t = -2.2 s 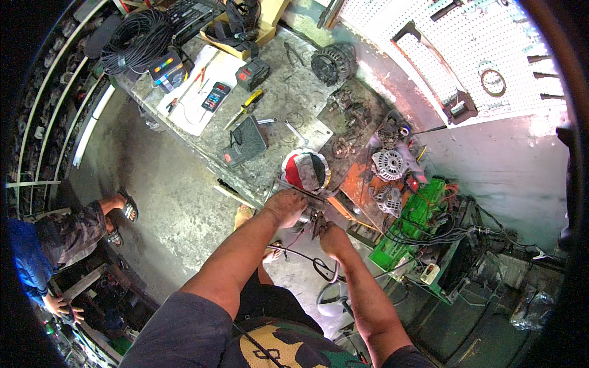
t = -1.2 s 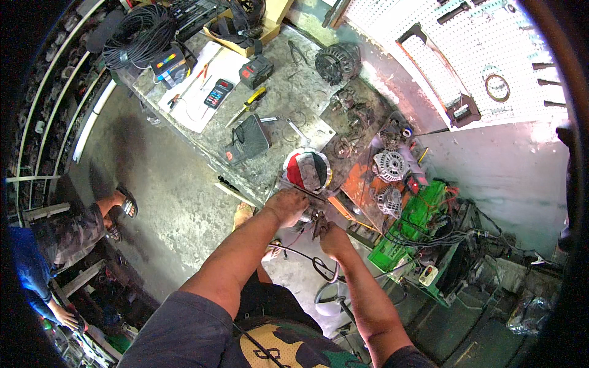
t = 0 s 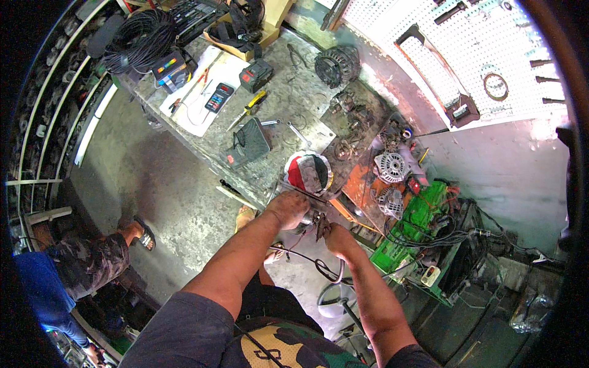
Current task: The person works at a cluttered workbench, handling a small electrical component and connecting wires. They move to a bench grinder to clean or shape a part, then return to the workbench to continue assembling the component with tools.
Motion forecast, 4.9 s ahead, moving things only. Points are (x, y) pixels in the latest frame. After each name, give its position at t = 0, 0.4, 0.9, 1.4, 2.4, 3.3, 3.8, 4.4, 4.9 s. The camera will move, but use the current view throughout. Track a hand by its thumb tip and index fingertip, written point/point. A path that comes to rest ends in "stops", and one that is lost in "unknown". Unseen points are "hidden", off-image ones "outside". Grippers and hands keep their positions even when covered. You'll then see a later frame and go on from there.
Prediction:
starter motor with red wire: (309, 213) (309, 214) (310, 213) (311, 213) (310, 213) (304, 213) (296, 209) (301, 198) (309, 209)
jumper cable clamp: (322, 227) (321, 227) (321, 228) (321, 228) (320, 228) (339, 235) (325, 323) hidden hidden
small metal pliers: hidden hidden hidden hidden hidden hidden (312, 329) (280, 245) hidden
left hand: (298, 216)/(301, 207) (297, 216)/(301, 207) (301, 213)/(302, 207) (301, 213)/(303, 205) (298, 214)/(303, 205) (293, 216)/(297, 203) (289, 217)/(292, 195) (289, 207)/(294, 185) (299, 207)/(301, 199)
right hand: (323, 230)/(327, 233) (323, 232)/(326, 232) (321, 233)/(325, 233) (325, 232)/(326, 232) (324, 234)/(325, 235) (335, 240)/(336, 239) (324, 321)/(322, 318) (265, 251)/(280, 240) (249, 222)/(261, 209)

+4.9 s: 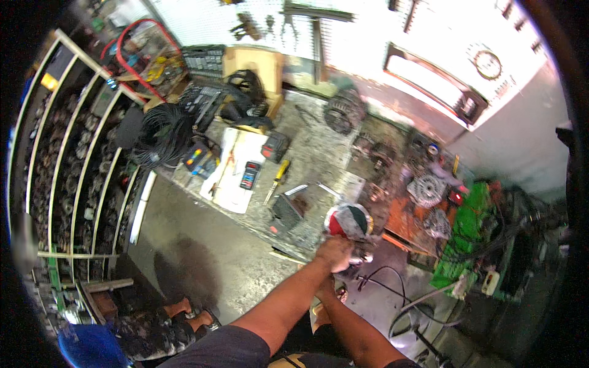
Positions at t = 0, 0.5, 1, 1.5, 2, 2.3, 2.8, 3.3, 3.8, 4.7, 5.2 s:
starter motor with red wire: (354, 257) (356, 256) (299, 298) outside outside hidden hidden hidden (177, 333) (129, 306) (107, 290)
small metal pliers: hidden hidden hidden hidden hidden hidden hidden (132, 271) (127, 254) (123, 227) (96, 257)
left hand: (345, 258)/(346, 249) (357, 241)/(356, 240) (296, 312)/(289, 303) outside outside outside outside (178, 367)/outside (180, 334)/(185, 339) (120, 296)/(125, 302) (104, 287)/(110, 295)
right hand: (303, 278)/(314, 264) (317, 286)/(327, 275) (332, 309)/(339, 293) (307, 309)/(311, 290) (218, 279)/(227, 263) (201, 265)/(207, 253) (150, 302)/(151, 291) (135, 279)/(136, 270) (143, 211)/(148, 200) (121, 232)/(124, 226) (110, 212)/(112, 206)

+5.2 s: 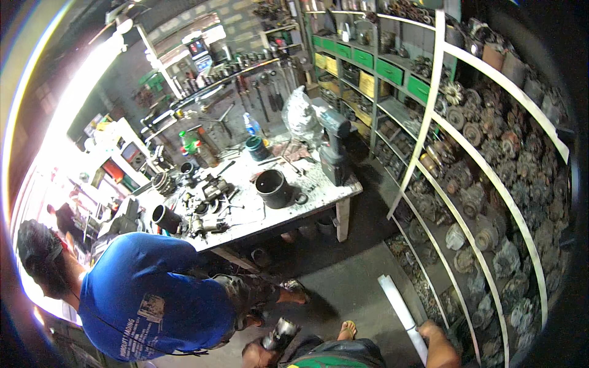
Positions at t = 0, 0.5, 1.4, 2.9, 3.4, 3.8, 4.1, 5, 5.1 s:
starter motor with red wire: (279, 337) (249, 187) (258, 170) (261, 161) (262, 161) (256, 164) stops
small metal pliers: (360, 305) (332, 227) (308, 178) (274, 172) (274, 173) (290, 143) (342, 218) (361, 238) (357, 243)
left hand: (278, 347)/(267, 338) (246, 214)/(238, 204) (273, 193)/(258, 189) (279, 187)/(268, 172) (280, 190)/(266, 176) (269, 194)/(254, 175) (245, 188)/(244, 178) (243, 178)/(242, 176) (242, 176)/(241, 175)
right hand: (413, 330)/(421, 328) (327, 239)/(327, 224) (311, 185)/(311, 181) (278, 164)/(279, 161) (279, 166)/(281, 163) (280, 153)/(294, 151) (341, 222)/(349, 221) (357, 242)/(364, 240) (356, 248)/(362, 243)

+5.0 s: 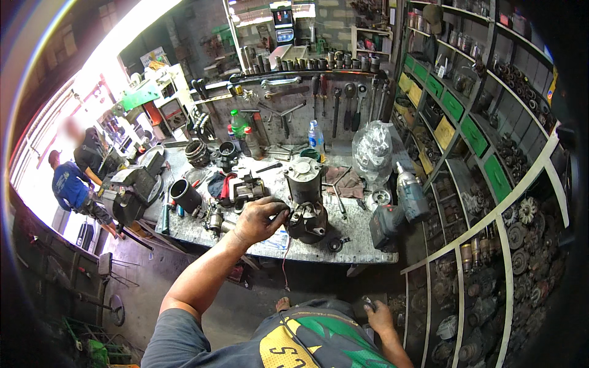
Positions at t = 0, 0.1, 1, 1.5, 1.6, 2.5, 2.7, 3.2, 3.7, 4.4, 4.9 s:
starter motor with red wire: (305, 199) (305, 199) (305, 199) (305, 199) (306, 202) (202, 237) (180, 275) (194, 257) (297, 186) (302, 195) (305, 196)
small metal pliers: (370, 303) (364, 305) (361, 267) (358, 238) (355, 238) hidden hidden hidden hidden hidden hidden
T-handle socket wrench: (335, 190) (335, 190) (335, 190) (335, 190) (335, 190) (335, 190) (335, 190) (335, 190) (329, 170) (317, 132) (301, 129)
left hand: (285, 213)/(284, 210) (285, 210)/(283, 208) (285, 211)/(288, 205) (289, 252)/(280, 224) (304, 248)/(293, 215) (208, 281)/(193, 263) (185, 313)/(166, 300) (200, 291)/(192, 280) (295, 223)/(289, 206) (300, 228)/(301, 208) (303, 226)/(304, 205)
right hand: (365, 306)/(372, 306) (361, 310)/(369, 306) (359, 272)/(361, 274) (350, 242)/(361, 233) (345, 239)/(354, 232) (224, 249)/(224, 221) (184, 289)/(186, 262) (292, 203)/(296, 199) (333, 182)/(342, 176) (331, 140)/(323, 138) (319, 131)/(320, 134)

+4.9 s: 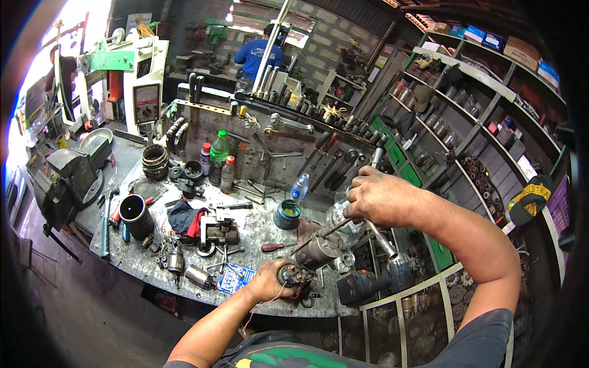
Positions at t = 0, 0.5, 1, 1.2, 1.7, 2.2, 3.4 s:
starter motor with red wire: (308, 263) (306, 263) (307, 263) (307, 263) (307, 259) (307, 260) (126, 337)
T-handle socket wrench: (359, 215) (362, 214) (352, 209) (354, 210) (380, 227) (373, 228) (314, 245)
left hand: (297, 290)/(295, 267) (296, 292)/(295, 268) (297, 292)/(292, 267) (296, 288)/(291, 267) (291, 292)/(288, 268) (294, 290)/(288, 267) (143, 358)/(130, 344)
right hand: (361, 215)/(357, 216) (363, 218)/(355, 213) (345, 216)/(356, 206) (350, 214)/(360, 206) (386, 233)/(370, 228) (365, 234)/(377, 224) (317, 250)/(319, 237)

